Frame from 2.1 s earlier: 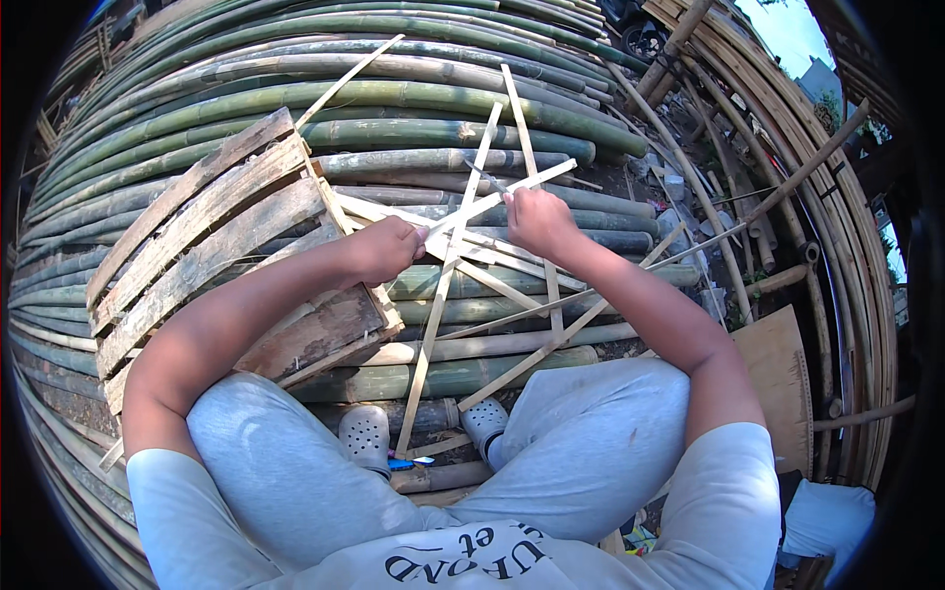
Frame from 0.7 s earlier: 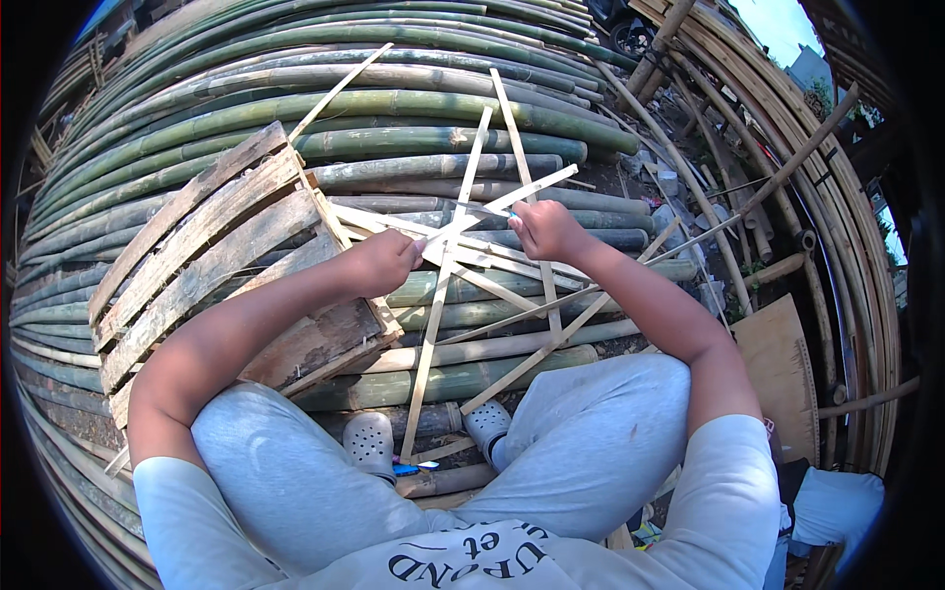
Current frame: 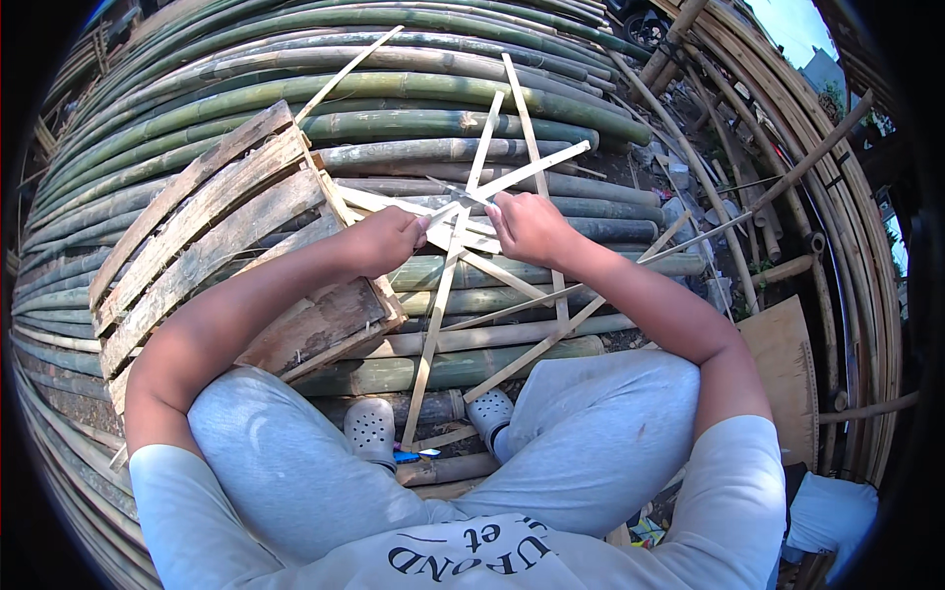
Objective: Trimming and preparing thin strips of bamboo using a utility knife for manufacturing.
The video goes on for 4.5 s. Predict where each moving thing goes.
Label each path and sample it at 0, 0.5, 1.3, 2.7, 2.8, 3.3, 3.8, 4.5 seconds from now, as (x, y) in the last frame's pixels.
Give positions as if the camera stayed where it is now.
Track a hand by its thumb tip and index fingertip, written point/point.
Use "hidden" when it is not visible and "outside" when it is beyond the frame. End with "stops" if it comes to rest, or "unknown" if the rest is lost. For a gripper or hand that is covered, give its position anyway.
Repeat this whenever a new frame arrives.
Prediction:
blue-handled utility knife: (481, 202) (490, 200) (555, 172) (553, 173) (511, 176) (477, 188) (470, 197) (555, 172)
right hand: (489, 213)/(505, 223) (496, 205)/(510, 201) (551, 182)/(559, 200) (541, 179)/(549, 198) (514, 186)/(524, 206) (490, 194)/(504, 218) (486, 204)/(503, 226) (555, 178)/(561, 201)

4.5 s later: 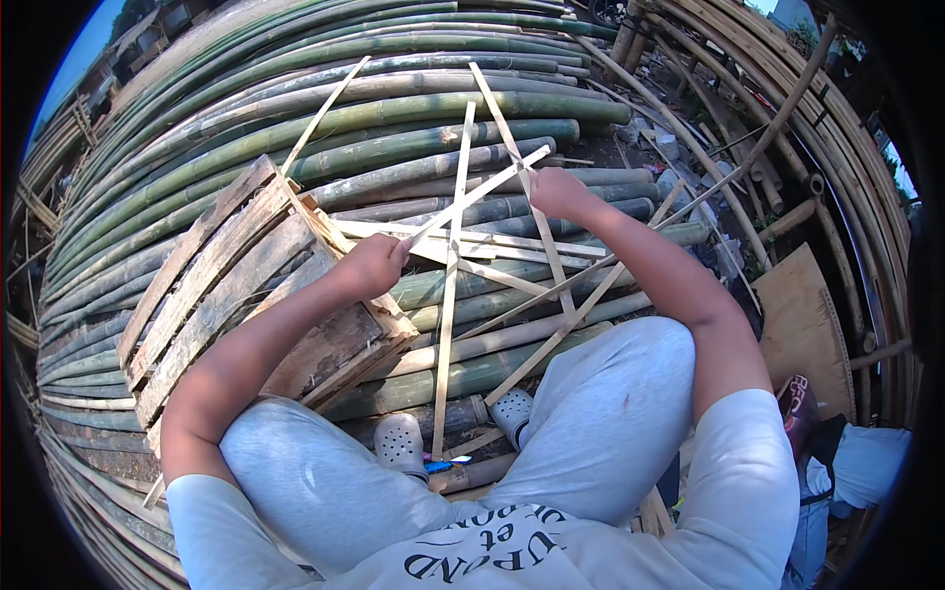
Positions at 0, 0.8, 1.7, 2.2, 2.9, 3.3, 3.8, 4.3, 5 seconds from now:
thin pale bamboo strip: (437, 223) (391, 202) (383, 237) (408, 242) (416, 224) (434, 241) (404, 235) stops
blue-handled utility knife: (527, 168) (450, 161) (467, 197) (448, 205) (433, 202) (490, 198) (421, 214) (421, 211) (434, 217)
left hand: (409, 243)/(396, 265) (359, 245)/(357, 260) (353, 282)/(348, 265) (381, 280)/(376, 269) (396, 246)/(393, 263) (404, 257)/(391, 269) (390, 255)/(380, 267) (389, 254)/(379, 263) (391, 254)/(379, 273)
right hand: (527, 174)/(540, 195) (446, 172)/(489, 199) (465, 212)/(486, 214) (456, 218)/(470, 220) (444, 216)/(462, 220) (489, 211)/(503, 221) (428, 224)/(448, 225) (429, 221)/(445, 225) (437, 231)/(455, 230)

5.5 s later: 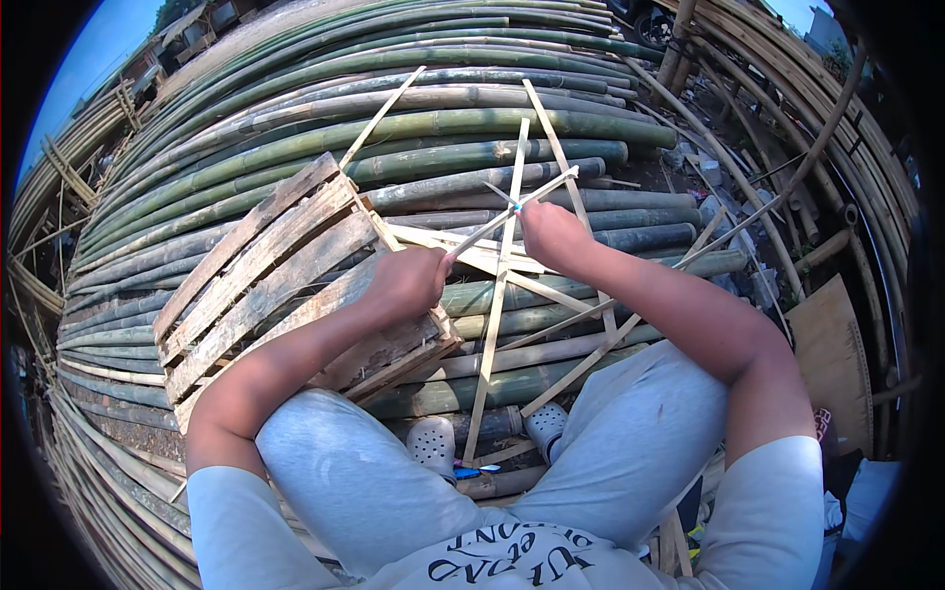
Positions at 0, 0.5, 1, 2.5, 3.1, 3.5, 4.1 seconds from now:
blue-handled utility knife: (511, 204) (505, 211) (523, 193) (482, 229) (532, 182) (508, 208) (561, 185)
right hand: (517, 223)/(529, 227) (518, 226)/(529, 235) (527, 212)/(536, 219) (492, 237)/(507, 228) (539, 202)/(548, 203) (525, 224)/(537, 225) (558, 200)/(568, 206)

